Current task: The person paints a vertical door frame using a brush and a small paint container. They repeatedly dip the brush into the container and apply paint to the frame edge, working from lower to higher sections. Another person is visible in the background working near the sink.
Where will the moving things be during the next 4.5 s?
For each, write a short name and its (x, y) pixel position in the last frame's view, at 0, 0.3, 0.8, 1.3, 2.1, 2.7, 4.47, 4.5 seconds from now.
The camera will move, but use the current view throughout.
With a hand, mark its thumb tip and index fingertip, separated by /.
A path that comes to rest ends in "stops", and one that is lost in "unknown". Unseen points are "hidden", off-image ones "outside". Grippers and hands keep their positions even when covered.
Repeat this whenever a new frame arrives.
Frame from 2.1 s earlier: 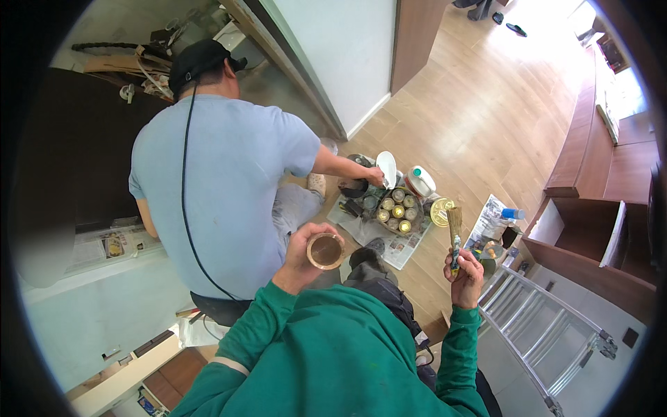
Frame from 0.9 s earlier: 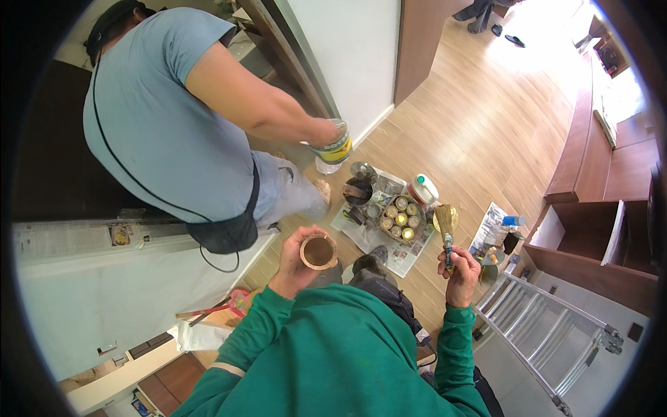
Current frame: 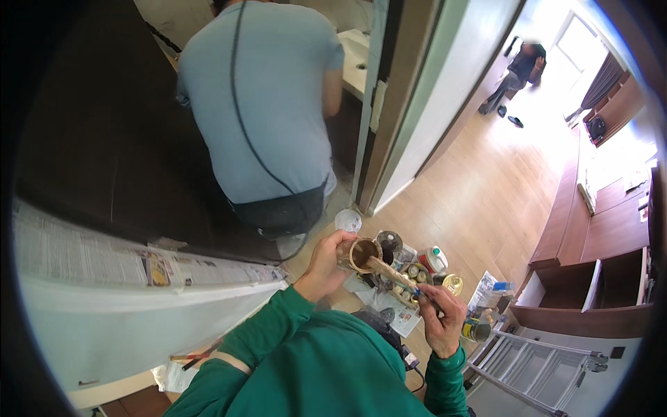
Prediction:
small jar of brown paint: (360, 255) (302, 236) (252, 220) (264, 196) (248, 203) (253, 218) stops
paintbrush with yellow-tipped handle: (404, 281) (405, 252) (383, 137) (380, 150) (383, 126) (396, 70) (376, 141) (374, 142)
left hand: (348, 233)/(360, 237) (292, 212)/(302, 220) (251, 196)/(263, 207) (263, 173)/(274, 182) (250, 182)/(262, 189) (254, 195)/(265, 205) stops
right hand: (424, 299)/(421, 287) (410, 272)/(401, 261) (374, 150)/(375, 147) (371, 163)/(372, 161) (373, 138)/(375, 137) (384, 84)/(387, 82) (372, 146)/(370, 147) (370, 148)/(367, 150)

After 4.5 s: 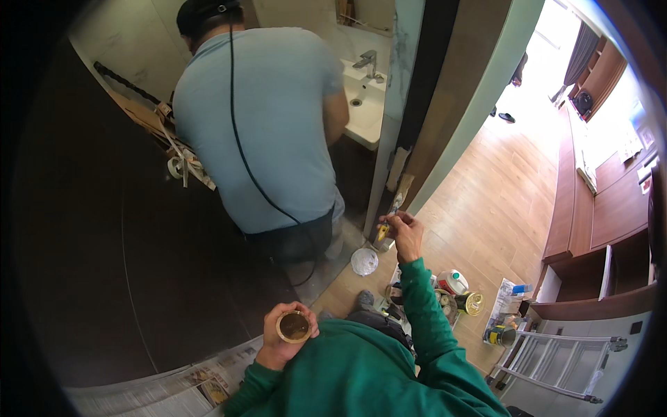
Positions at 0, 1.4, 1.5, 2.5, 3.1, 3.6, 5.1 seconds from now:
small jar of brown paint: (293, 326) (294, 313) (291, 310) (299, 301) (294, 301) (320, 279) (385, 228)
paintbrush with yellow-tipped handle: (396, 206) (404, 171) (402, 180) (415, 137) (389, 207) (400, 256) (400, 215)
left hand: (289, 303)/(304, 313) (290, 290)/(305, 300) (287, 288)/(303, 298) (295, 279)/(310, 288) (291, 277)/(306, 288) (310, 257)/(323, 264) (383, 205)/(390, 216)
right hand: (392, 215)/(389, 215) (400, 179)/(399, 176) (396, 190)/(395, 187) (408, 152)/(406, 145) (383, 215)/(383, 212) (400, 272)/(397, 268) (421, 243)/(410, 212)

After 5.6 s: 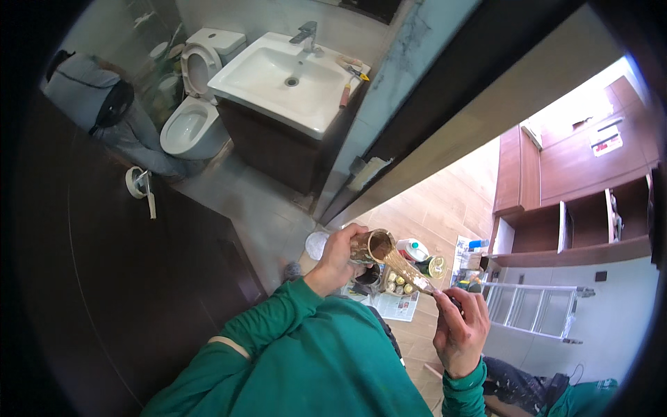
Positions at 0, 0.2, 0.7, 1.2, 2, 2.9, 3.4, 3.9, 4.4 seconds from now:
small jar of brown paint: (372, 246) (374, 250) (359, 244) (308, 213) (293, 215) (289, 213) (291, 212) (295, 211) (298, 211)
paintbrush with yellow-tipped handle: (419, 280) (434, 280) (401, 280) (391, 258) (415, 199) (386, 214) (370, 233) (463, 206) (437, 198)
left hand: (362, 227)/(372, 232) (360, 229)/(369, 234) (346, 225)/(356, 230) (295, 191)/(311, 198) (286, 195)/(305, 207) (281, 193)/(303, 204) (284, 192)/(304, 203) (287, 192)/(308, 202) (291, 191)/(309, 202)
right hand: (446, 318)/(440, 292) (456, 307)/(456, 291) (417, 296)/(421, 283) (393, 282)/(392, 269) (408, 219)/(406, 207) (383, 228)/(383, 220) (372, 240)/(370, 234) (469, 227)/(458, 209) (432, 217)/(429, 202)

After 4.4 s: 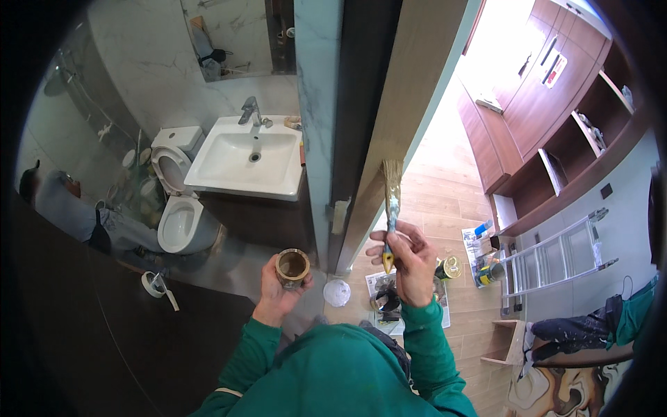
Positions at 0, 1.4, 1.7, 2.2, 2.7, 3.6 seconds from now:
small jar of brown paint: (292, 268) (294, 268) (292, 268) (291, 269) (294, 273) (297, 282)
paintbrush with yellow-tipped handle: (392, 214) (411, 219) (400, 196) (369, 253) (379, 224) (361, 250)
left hand: (280, 253)/(298, 257) (282, 254)/(300, 258) (281, 254)/(298, 257) (277, 255)/(296, 257) (281, 259)/(297, 263) (284, 266)/(299, 272)
right hand: (393, 231)/(389, 220) (412, 240)/(404, 225) (400, 221)/(396, 209) (369, 264)/(366, 259) (377, 243)/(374, 235) (359, 260)/(358, 257)

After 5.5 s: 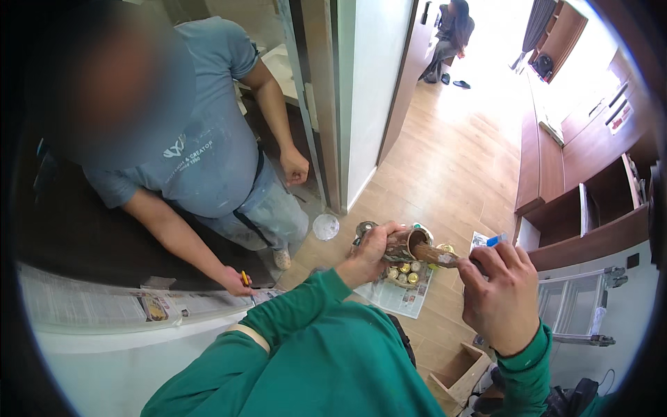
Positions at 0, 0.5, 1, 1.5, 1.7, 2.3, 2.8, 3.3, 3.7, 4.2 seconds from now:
small jar of brown paint: (409, 245) (436, 255) (448, 231) (463, 225) (468, 225) (441, 214) (390, 208) (263, 213) (231, 185) (209, 165)
paintbrush with yellow-tipped handle: (454, 261) (460, 258) (489, 253) (514, 267) (527, 264) (518, 291) (514, 297) (407, 239) (322, 165) (322, 176)
left hand: (400, 225)/(413, 233) (431, 230)/(438, 239) (443, 212)/(449, 221) (455, 206)/(462, 215) (464, 205)/(470, 215) (428, 196)/(448, 205) (371, 193)/(396, 196) (251, 203)/(271, 200) (229, 169)/(238, 172) (215, 149)/(221, 155)
right hand: (476, 283)/(467, 265) (471, 275)/(469, 262) (507, 290)/(506, 263) (528, 306)/(529, 276) (540, 297)/(544, 270) (527, 303)/(521, 295) (521, 313)/(511, 304) (409, 261)/(406, 253) (318, 176)/(320, 173) (319, 180)/(322, 178)

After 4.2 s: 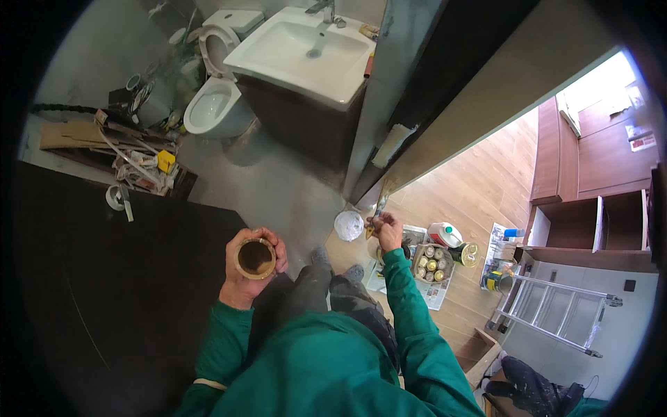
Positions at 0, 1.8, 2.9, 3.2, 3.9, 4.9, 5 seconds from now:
small jar of brown paint: (255, 259) (281, 187) (276, 175) (276, 178) (281, 180) (285, 176) (287, 176)
paintbrush with yellow-tipped handle: (377, 212) (416, 232) (426, 189) (394, 209) (493, 197) (492, 169) (478, 159)
left hand: (254, 228)/(271, 241) (275, 164)/(291, 178) (272, 155)/(287, 170) (272, 157)/(286, 174) (279, 160)/(293, 176) (282, 155)/(295, 173) (284, 154)/(297, 172)
right hand: (375, 218)/(376, 213) (403, 257)/(409, 241) (421, 201)/(422, 193) (392, 216)/(391, 214) (484, 223)/(487, 205) (474, 199)/(478, 181) (466, 178)/(468, 167)

